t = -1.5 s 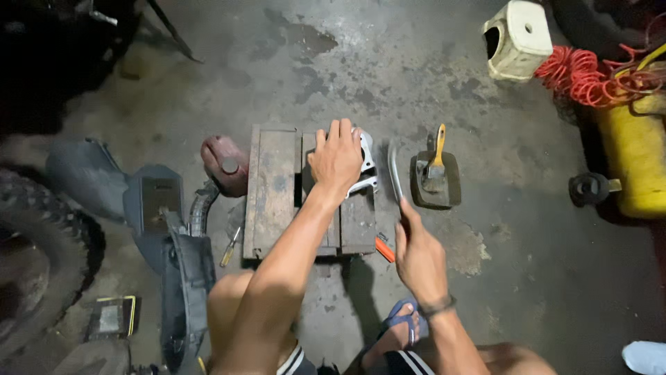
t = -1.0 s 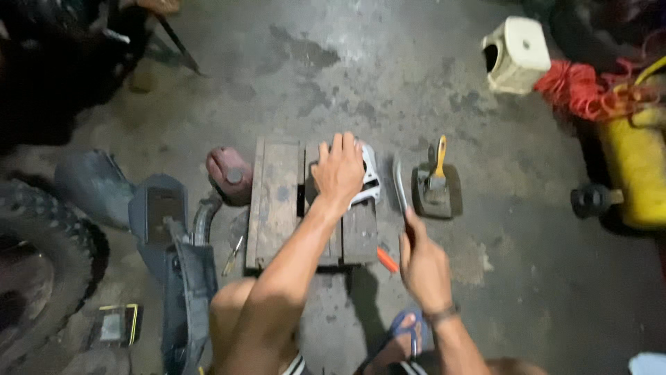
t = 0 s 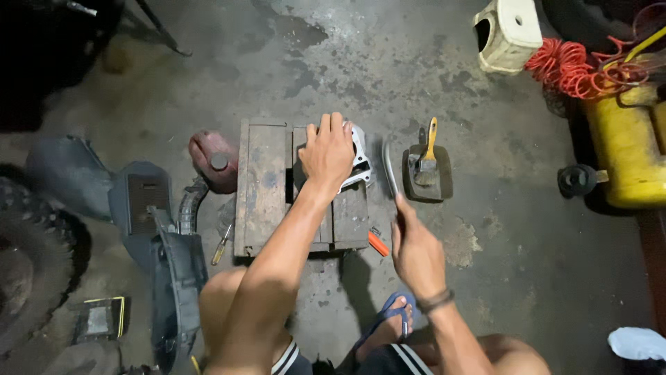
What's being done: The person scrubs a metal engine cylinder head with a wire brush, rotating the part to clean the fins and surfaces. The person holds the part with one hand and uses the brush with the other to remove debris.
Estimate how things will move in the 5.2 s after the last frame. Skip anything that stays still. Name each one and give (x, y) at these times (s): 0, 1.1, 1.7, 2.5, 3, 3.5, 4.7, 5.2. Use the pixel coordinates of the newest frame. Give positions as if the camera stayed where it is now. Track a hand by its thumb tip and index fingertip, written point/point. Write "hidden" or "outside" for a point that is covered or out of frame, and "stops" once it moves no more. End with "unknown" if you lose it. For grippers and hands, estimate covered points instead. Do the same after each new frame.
wire brush with red handle: (393, 185) (394, 195) (388, 179) (392, 189) (391, 180) (387, 166) (388, 173) (396, 188)
right hand: (395, 227)/(396, 199) (395, 236)/(397, 206) (388, 222)/(392, 188) (394, 233)/(396, 201) (393, 222)/(394, 189) (387, 208)/(390, 178) (389, 216)/(391, 183) (397, 230)/(400, 198)

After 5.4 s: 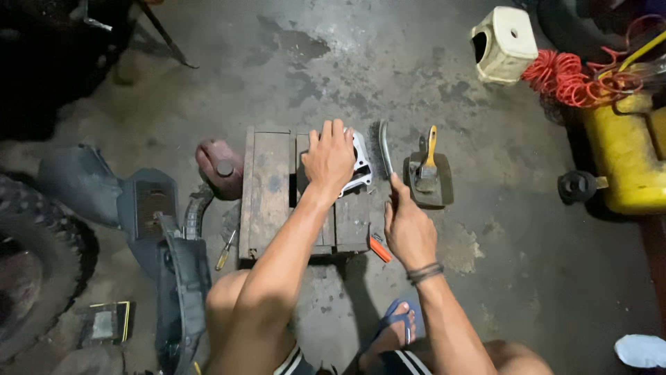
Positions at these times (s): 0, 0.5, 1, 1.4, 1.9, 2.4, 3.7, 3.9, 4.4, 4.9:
finned metal engine cylinder head: (346, 166) (345, 165) (346, 165) (346, 164) (345, 164) (346, 161) (354, 180) (355, 183) (356, 186) (357, 180)
wire brush with red handle: (389, 168) (393, 195) (386, 172) (384, 158) (388, 181) (407, 156) (434, 165) (429, 176) (420, 182) (406, 224)
left hand: (352, 132)/(341, 136) (352, 132)/(341, 135) (353, 131)/(341, 135) (352, 131)/(341, 136) (353, 130)/(340, 132) (344, 129)/(333, 131) (371, 165)/(354, 152) (366, 165)/(352, 157) (369, 196)/(364, 158) (371, 193)/(367, 153)
right hand: (390, 208)/(393, 178) (396, 236)/(398, 205) (389, 209)/(390, 177) (385, 196)/(387, 165) (389, 223)/(392, 193) (407, 184)/(421, 153) (438, 205)/(445, 177) (435, 214)/(439, 184) (425, 225)/(428, 191) (410, 266)/(411, 234)

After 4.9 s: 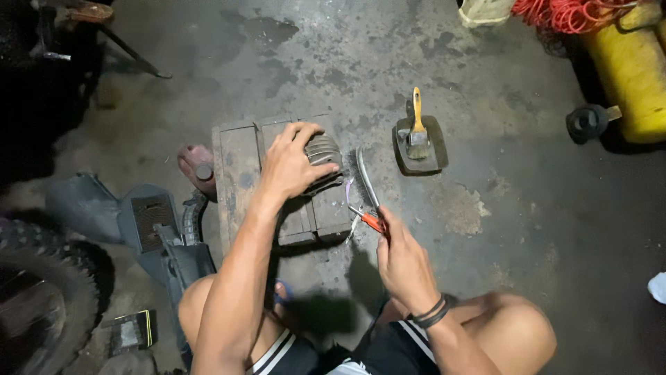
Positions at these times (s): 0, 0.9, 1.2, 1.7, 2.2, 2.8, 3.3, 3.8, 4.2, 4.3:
wire brush with red handle: (373, 198) (351, 148) (359, 166) (359, 162) (367, 179) (365, 184) (356, 155) (365, 179) (361, 164) (354, 153)
left hand: (335, 173)/(322, 133) (333, 168)/(321, 130) (335, 169)/(321, 130) (333, 167)/(320, 130) (335, 166)/(322, 129) (333, 166)/(319, 128) (334, 164)/(320, 128) stops
right hand: (383, 241)/(380, 207) (359, 184)/(357, 154) (369, 205)/(366, 177) (367, 201)/(366, 174) (378, 216)/(375, 191) (376, 228)/(374, 197) (364, 191)/(364, 165) (374, 224)/(373, 193) (366, 208)/(366, 179) (362, 193)/(363, 162)

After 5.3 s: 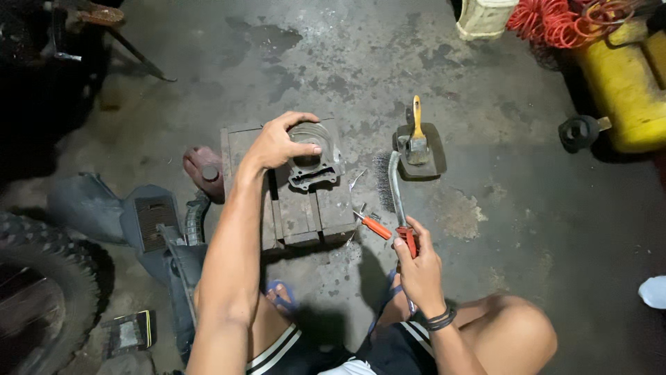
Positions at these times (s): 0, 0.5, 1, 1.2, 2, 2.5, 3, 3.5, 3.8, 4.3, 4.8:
finned metal engine cylinder head: (313, 156) (318, 158) (320, 143) (321, 139) (330, 134) (321, 132) (322, 137) (331, 137) (310, 178) (309, 178) (315, 173)
wire brush with red handle: (399, 206) (390, 210) (382, 212) (389, 210) (403, 210) (407, 204) (410, 204) (417, 204) (397, 210) (367, 212) (367, 220)
left hand: (319, 151)/(317, 123) (330, 152)/(327, 125) (328, 122)/(315, 109) (327, 117)/(311, 103) (351, 165)/(332, 97) (334, 157)/(301, 109) (339, 164)/(287, 129) (332, 155)/(301, 99) (314, 186)/(310, 128) (316, 164)/(310, 131) (308, 139)/(309, 138)
right hand: (400, 240)/(407, 220) (392, 242)/(399, 223) (389, 244)/(392, 225) (396, 241)/(398, 223) (405, 240)/(410, 223) (410, 237)/(411, 222) (413, 237)/(415, 222) (419, 235)/(421, 221) (398, 243)/(403, 226) (376, 246)/(377, 226) (378, 249)/(378, 228)

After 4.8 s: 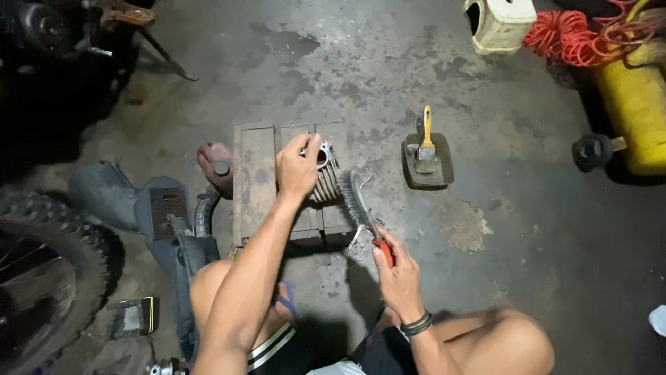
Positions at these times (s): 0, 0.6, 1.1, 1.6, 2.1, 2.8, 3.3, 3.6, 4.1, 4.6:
finned metal engine cylinder head: (321, 173) (322, 163) (323, 163) stops
wire brush with red handle: (368, 221) (360, 177) (354, 152) (356, 166) (350, 139) (354, 154) (348, 134) (354, 147) (352, 150) (356, 158)
left hand: (316, 139)/(317, 139) (312, 125)/(315, 140) (316, 121)/(314, 138) (314, 120)/(311, 138) (313, 118)/(312, 135) (316, 114)/(313, 131) (319, 116)/(316, 131) stops
right hand: (377, 250)/(379, 230) (370, 211)/(368, 187) (353, 187)/(358, 162) (356, 201)/(360, 175) (349, 172)/(352, 151) (352, 190)/(358, 163) (344, 174)/(350, 143) (349, 188)/(356, 157) (349, 192)/(355, 159) (353, 200)/(359, 166)

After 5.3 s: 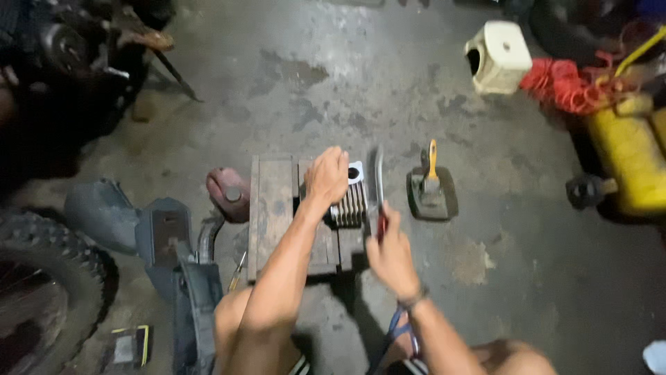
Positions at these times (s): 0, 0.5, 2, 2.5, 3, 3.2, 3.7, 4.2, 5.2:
wire brush with red handle: (380, 196) (392, 213) (380, 199) (378, 183) (381, 216) (379, 197) (379, 224) (376, 204) (409, 232)
left hand: (346, 155)/(340, 169) (345, 154)/(340, 167) (349, 157)/(345, 169) (348, 158)/(344, 169) (348, 156)/(344, 167) (349, 157)/(344, 168) (348, 157)/(344, 168) (348, 156)/(344, 168) (326, 160)/(329, 168)
right hand: (372, 238)/(382, 207) (384, 252)/(396, 219) (373, 236)/(384, 210) (368, 220)/(379, 192) (374, 255)/(386, 227) (371, 234)/(382, 211) (371, 259)/(385, 236) (368, 238)/(381, 217) (393, 268)/(416, 244)

